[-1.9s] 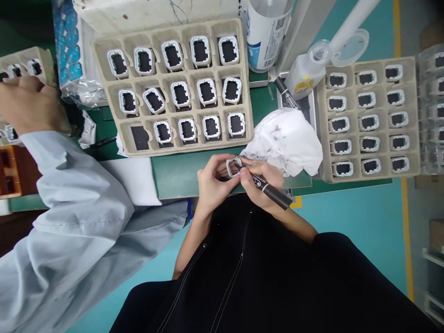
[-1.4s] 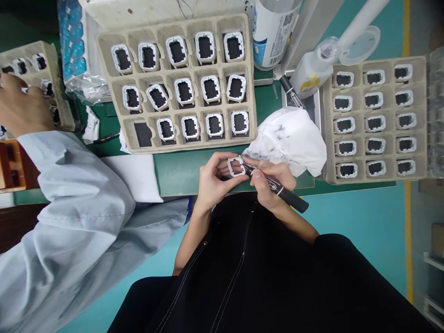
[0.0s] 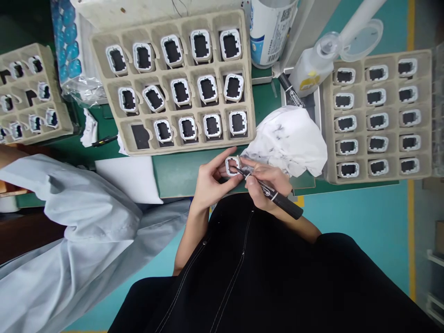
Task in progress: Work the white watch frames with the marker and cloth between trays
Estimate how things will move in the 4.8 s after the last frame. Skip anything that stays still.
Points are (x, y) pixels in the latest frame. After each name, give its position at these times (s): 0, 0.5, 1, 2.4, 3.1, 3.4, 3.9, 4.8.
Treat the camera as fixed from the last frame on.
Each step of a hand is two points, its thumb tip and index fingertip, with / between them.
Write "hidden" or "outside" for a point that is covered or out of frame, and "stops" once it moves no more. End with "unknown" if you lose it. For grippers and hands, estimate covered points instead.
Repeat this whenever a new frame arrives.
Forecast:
black marker pen: (275, 196) (270, 189) (270, 189) (282, 190) (280, 191) (281, 190) (280, 190) (274, 189)
white watch frame: (233, 166) (236, 166) (234, 166) (138, 134) stops
white watch frame: (163, 130) (163, 130) (163, 130) (163, 130) (163, 130) (163, 132) (159, 135) (237, 170)
left hand: (247, 179)/(238, 149) (246, 174)/(238, 150) (249, 177)/(239, 152) (140, 138)/(123, 121) (171, 140)/(153, 131) (171, 141)/(162, 126) (171, 139)/(152, 134) (251, 174)/(237, 160)
right hand: (246, 178)/(251, 181) (241, 170)/(246, 172) (243, 171)/(248, 173) (257, 172)/(264, 173) (255, 173)/(263, 175) (255, 173)/(263, 174) (254, 173)/(262, 175) (249, 173)/(254, 177)

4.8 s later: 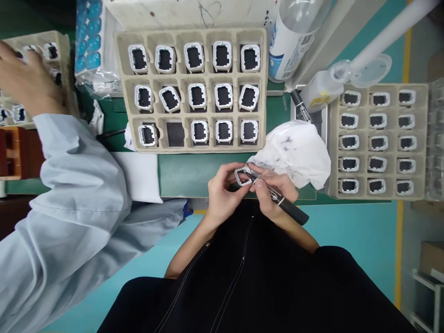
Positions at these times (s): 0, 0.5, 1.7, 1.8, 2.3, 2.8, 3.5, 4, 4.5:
black marker pen: (280, 199) (278, 204) (274, 205) (273, 205) (273, 205) (272, 204) (273, 204) (277, 202) (278, 202)
left hand: (256, 182)/(242, 166) (249, 180)/(244, 169) (247, 179)/(242, 170) (247, 179)/(242, 169) (247, 180)/(241, 170) (248, 179)/(242, 169) (249, 179)/(242, 168) (257, 183)/(243, 169) (252, 181)/(244, 169)
right hand: (256, 181)/(260, 185) (252, 180)/(251, 187) (250, 178)/(250, 188) (250, 177)/(250, 188) (251, 178)/(251, 189) (250, 178)/(248, 187) (248, 180)/(247, 186) (252, 179)/(253, 187) (252, 178)/(253, 186)

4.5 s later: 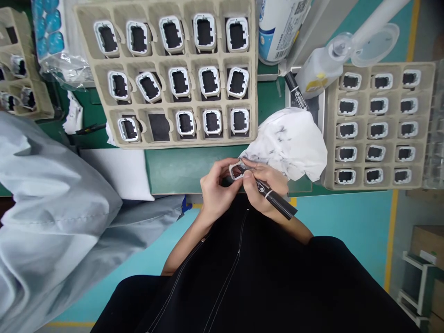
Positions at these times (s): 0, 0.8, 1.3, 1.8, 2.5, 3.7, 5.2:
left hand: (246, 175)/(237, 162) (244, 174)/(239, 163) (254, 179)/(238, 161) (253, 180)/(238, 161) (254, 178)/(239, 162) (253, 178)/(239, 161) (249, 179)/(240, 155)
right hand: (244, 171)/(246, 180) (244, 170)/(243, 180) (245, 174)/(248, 183) (247, 174)/(251, 183) (246, 174)/(250, 182) (248, 174)/(251, 183) (249, 178)/(253, 185)

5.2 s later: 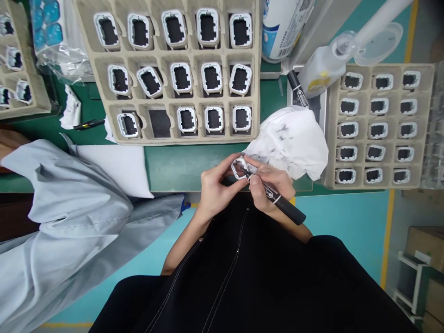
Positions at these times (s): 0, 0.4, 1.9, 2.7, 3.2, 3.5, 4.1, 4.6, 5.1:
black marker pen: (278, 200) (276, 201) hidden (286, 200) (275, 191) (275, 192) (275, 193) (271, 194) (270, 194)
white watch frame: (240, 168) (241, 169) hidden (158, 122) stops
white watch frame: (187, 119) (187, 119) (187, 119) (229, 167) (237, 165) stops
left hand: (250, 178)/(241, 153) (246, 178)/(240, 150) (196, 131)/(186, 115) (239, 177)/(232, 154) (248, 173)/(240, 155) stops

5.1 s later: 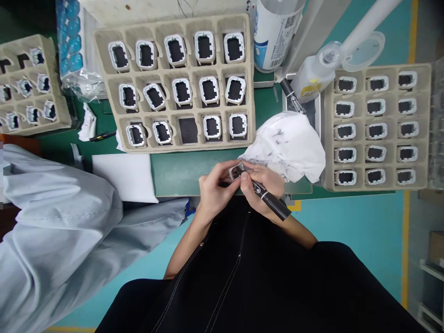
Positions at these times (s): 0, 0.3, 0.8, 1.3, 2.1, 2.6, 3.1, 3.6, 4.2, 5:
black marker pen: (267, 197) (268, 195) (268, 196) (267, 195) (270, 195) (270, 194) (272, 193) (276, 197) (277, 197) (277, 204)
left hand: (245, 176)/(239, 163) (244, 175)/(238, 163) (245, 176)/(239, 163) (245, 175)/(239, 162) (245, 175)/(240, 162) (244, 175)/(241, 163) (246, 178)/(238, 162) (248, 183)/(237, 160) (249, 184)/(237, 161) (246, 184)/(238, 153)
right hand: (241, 174)/(241, 181) (243, 172)/(243, 180) (243, 173)/(243, 181) (242, 173)/(242, 179) (245, 172)/(246, 180) (246, 172)/(246, 180) (245, 173)/(247, 181) (251, 179)/(255, 184) (249, 179)/(254, 183) (250, 184)/(254, 190)

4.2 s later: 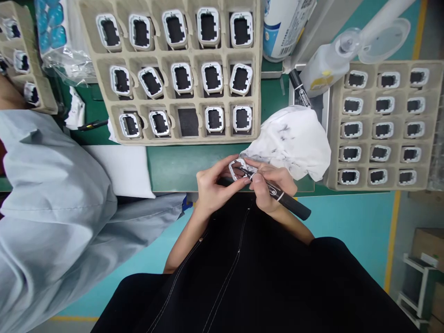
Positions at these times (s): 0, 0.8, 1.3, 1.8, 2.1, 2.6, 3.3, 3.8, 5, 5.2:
black marker pen: (281, 195) (282, 203) (275, 196) (284, 195) (282, 192) (282, 192) (284, 195) (273, 193) (271, 190) (269, 190)
white watch frame: (239, 169) (239, 167) (238, 168) (218, 160) (183, 121) stops
white watch frame: (214, 118) (214, 118) (214, 118) (214, 118) (214, 118) (214, 118) (210, 130) (233, 162) (237, 166) (237, 166)
left hand: (251, 181)/(239, 157) (248, 181)/(241, 149) (244, 175)/(238, 151) (232, 170)/(215, 144) (196, 137)/(176, 102) (214, 137)/(203, 111) (221, 147)/(218, 119) (245, 172)/(235, 150) (240, 169)/(239, 157) (242, 169)/(239, 157)
right hand: (252, 177)/(258, 181) (254, 182)/(258, 188) (247, 175)/(251, 184) (263, 179)/(271, 174) (259, 180)/(271, 174) (255, 183)/(268, 175) (263, 183)/(276, 175) (251, 176)/(256, 172) (242, 169)/(248, 174) (243, 168)/(247, 173)

